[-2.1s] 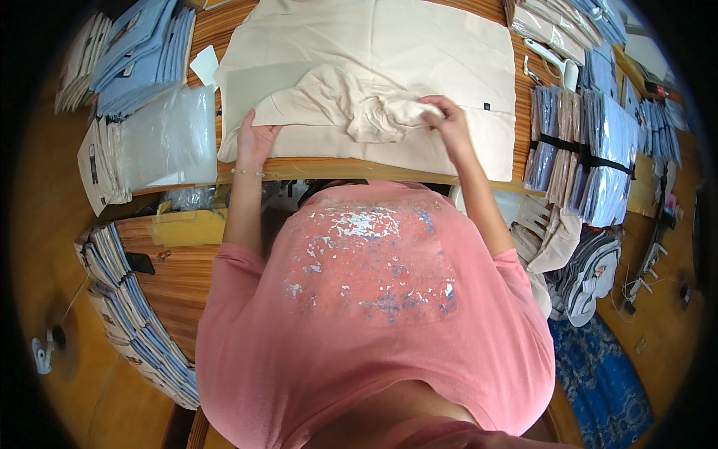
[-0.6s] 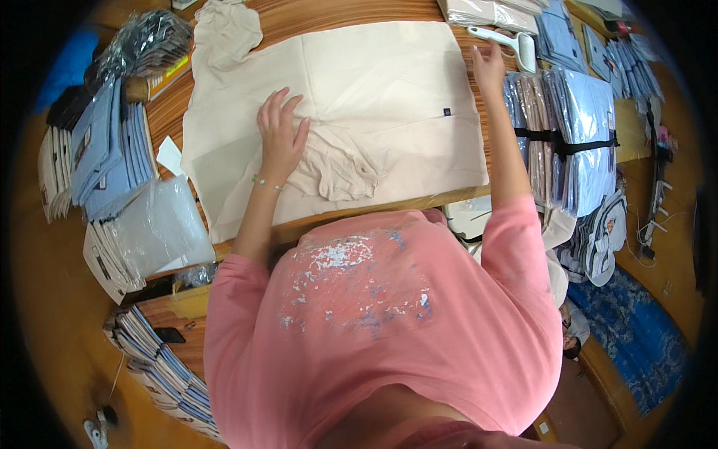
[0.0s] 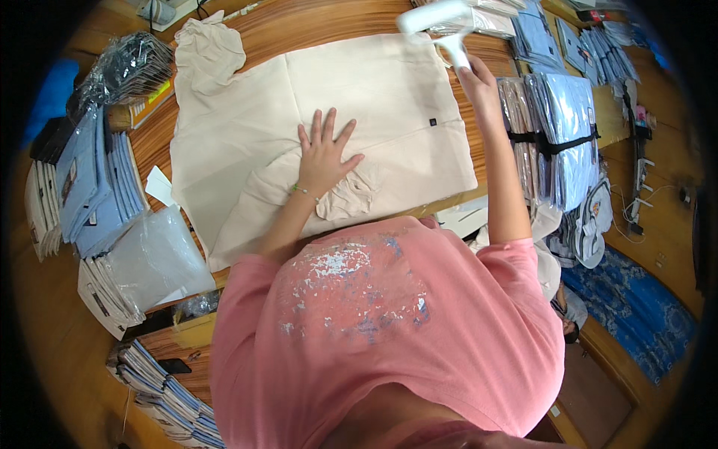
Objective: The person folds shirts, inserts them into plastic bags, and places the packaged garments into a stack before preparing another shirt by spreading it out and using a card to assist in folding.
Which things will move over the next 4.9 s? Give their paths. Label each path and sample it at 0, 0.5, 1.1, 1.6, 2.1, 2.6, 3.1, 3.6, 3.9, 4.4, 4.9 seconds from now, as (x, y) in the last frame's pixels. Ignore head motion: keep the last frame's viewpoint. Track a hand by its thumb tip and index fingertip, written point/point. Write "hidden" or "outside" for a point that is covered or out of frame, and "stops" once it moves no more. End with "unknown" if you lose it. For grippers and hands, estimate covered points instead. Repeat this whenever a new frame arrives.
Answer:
cream shirt: (320, 123) (320, 123) (320, 123) (311, 135) (334, 171) (309, 184) (292, 202) (308, 189) (313, 185) (325, 181) (336, 173)
white lint roller: (447, 34) (444, 59) (478, 54) stops
left hand: (361, 154)/(355, 122) (359, 149)/(352, 117) (270, 115)/(242, 96) (198, 86)/(189, 87) (231, 233)/(222, 223) (252, 250)/(239, 237) (200, 225)/(196, 209) (234, 199)/(235, 204) (217, 201)/(209, 196) (227, 191)/(217, 184) (339, 193)/(347, 176)
right hand: (454, 61)/(451, 59) (460, 63)/(474, 64) (460, 56)/(485, 57) (426, 42)/(427, 41) (482, 163)/(474, 155) (378, 149)/(354, 143) (240, 208)/(229, 193) (360, 183)/(356, 157) (383, 157)/(378, 145) (410, 144)/(406, 133) (463, 111)/(470, 114)

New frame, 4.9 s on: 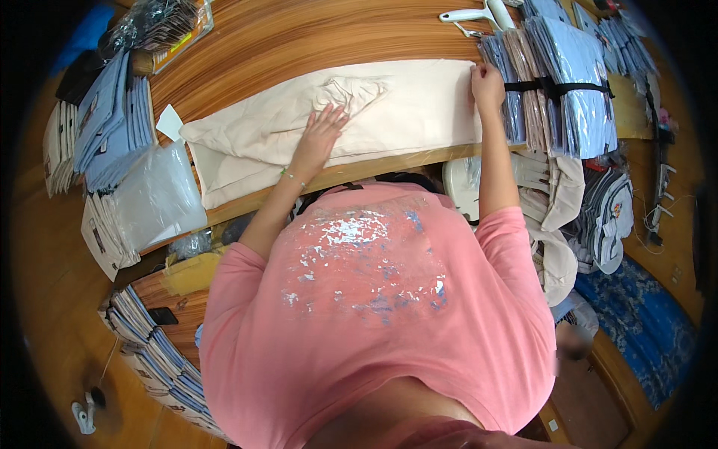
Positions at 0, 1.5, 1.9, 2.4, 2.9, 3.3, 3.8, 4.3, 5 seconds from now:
cream shirt: (337, 118) (298, 129) (311, 128) (300, 117) (293, 119) (296, 117) (292, 120) (279, 111) (304, 128)
left hand: (337, 135)/(346, 118) (400, 150)/(378, 113) (324, 157)/(330, 137) (243, 146)/(244, 142) (235, 148)/(232, 146) (225, 148)/(234, 143) (230, 139)/(231, 143) (214, 131)/(210, 137) (302, 184)/(298, 174)
right hand: (468, 66)/(475, 70) (401, 66)/(385, 62) (364, 66)/(359, 61) (287, 70)/(291, 66) (259, 73)/(259, 74) (263, 71)/(256, 67) (261, 71)/(251, 60) (257, 49)/(260, 42) (414, 150)/(412, 145)

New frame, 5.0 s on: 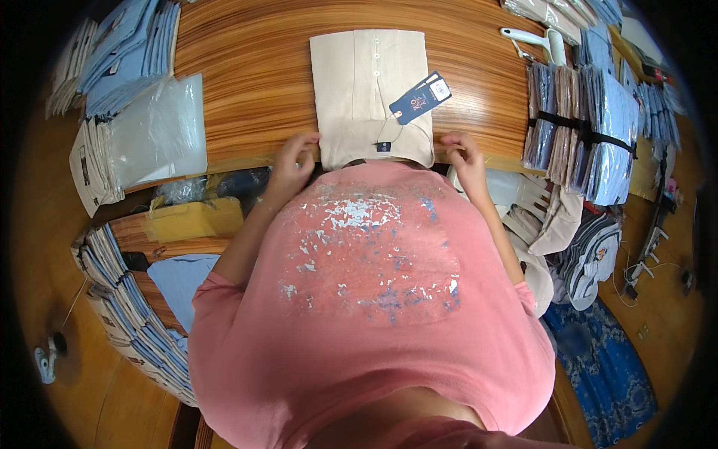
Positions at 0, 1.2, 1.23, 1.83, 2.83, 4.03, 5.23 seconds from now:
clear plastic bag: hidden (144, 140) (142, 144) (147, 140) (133, 143) outside (367, 45)
left hand: (320, 149)/(319, 138) (199, 121)/(195, 121) (189, 124)/(184, 125) (171, 132)/(165, 132) (198, 118)/(179, 121) (315, 40)/(320, 40) (328, 105)/(327, 97)
right hand: (442, 147)/(441, 141) (389, 23)/(386, 12) (375, 24)/(371, 13) (183, 116)/(183, 110) (163, 114)/(159, 107) (418, 38)/(415, 38) (423, 102)/(425, 100)

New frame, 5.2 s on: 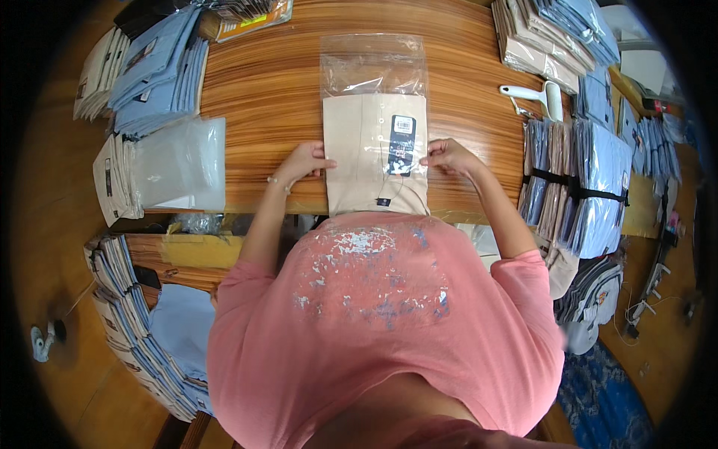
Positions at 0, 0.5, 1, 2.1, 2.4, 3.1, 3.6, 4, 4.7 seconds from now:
cream shirt: (376, 154) (374, 140) (372, 117) (386, 106) (381, 100) stops
clear plastic bag: (375, 107) (374, 132) (373, 119) (384, 105) (385, 99) (382, 97) (387, 96) (386, 103) (387, 105)
left hand: (337, 163)/(337, 154) (337, 189)/(335, 192) (373, 186)/(368, 155) (384, 169)/(385, 171) (373, 168)/(375, 153) (372, 184)/(380, 161) (401, 134)/(418, 126) (396, 143)/(416, 130) (394, 143)/(414, 129)
right hand: (423, 163)/(425, 161) (421, 183)/(421, 186) (416, 171)/(418, 177) (412, 142)/(410, 129) (393, 145)/(382, 133) (392, 136)/(386, 116) (351, 161)/(348, 152) (347, 182)/(343, 174) (409, 183)/(409, 179)

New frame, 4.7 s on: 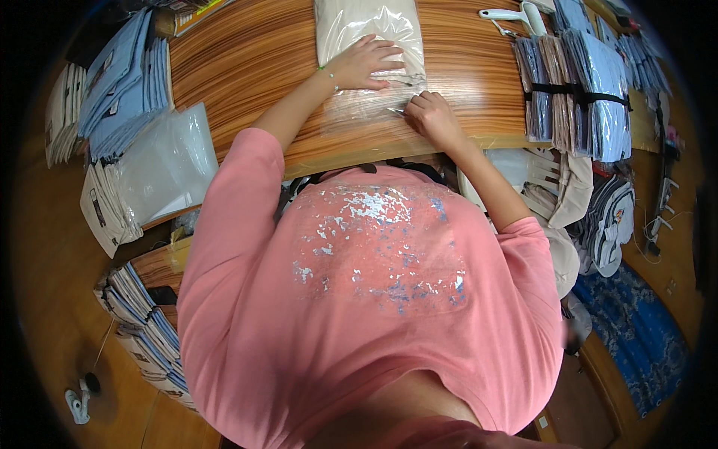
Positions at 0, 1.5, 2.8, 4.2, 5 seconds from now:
cream shirt: (369, 34) (371, 37) (371, 30) (367, 19) (373, 42)
clear plastic bag: (370, 45) (368, 50) (368, 33) (366, 19) (373, 42)
left hand: (386, 82)/(405, 64) (313, 102)/(318, 94) (322, 39)/(317, 43) (323, 68)/(325, 39) outside
right hand: (413, 117)/(412, 113) (421, 106)/(419, 98) (421, 51)/(417, 57) (414, 63)/(413, 52) outside

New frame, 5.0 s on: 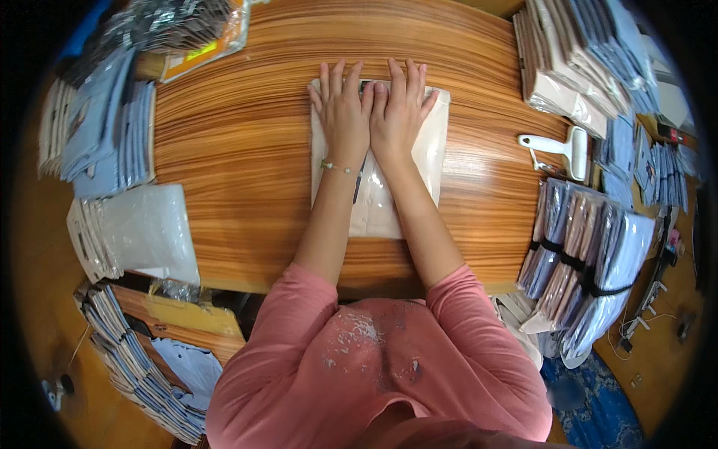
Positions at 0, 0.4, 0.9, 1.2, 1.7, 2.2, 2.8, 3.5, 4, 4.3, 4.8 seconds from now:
cream shirt: (379, 159) (379, 159) (379, 159) (378, 162) (360, 208) (361, 194) stops
clear plastic bag: (379, 159) (379, 159) (379, 159) (378, 162) (360, 208) (361, 194) stops
stack of bagged cream shirts: (55, 126) (55, 126) (55, 126) (55, 126) (55, 126) (55, 126) (55, 123) (60, 119) (62, 116) (56, 134) (85, 223)
left hand: (368, 84)/(361, 64) (375, 85)/(373, 66) (381, 86)/(373, 69) (351, 96)/(333, 83) (303, 189)/(288, 168) (54, 180)/(56, 170) (54, 141)/(58, 140) (57, 141)/(65, 134) (51, 144)/(54, 141) (47, 162)/(49, 160) (95, 260)/(94, 253)
right hand: (383, 84)/(388, 65) (378, 87)/(380, 69) (378, 83)/(385, 64) (417, 83)/(419, 61) (419, 166)/(415, 148) (250, 180)/(243, 153) (253, 179)/(250, 166) (254, 179)/(246, 168) (257, 177)/(249, 168) (253, 177)/(246, 170) (251, 171)/(247, 165)

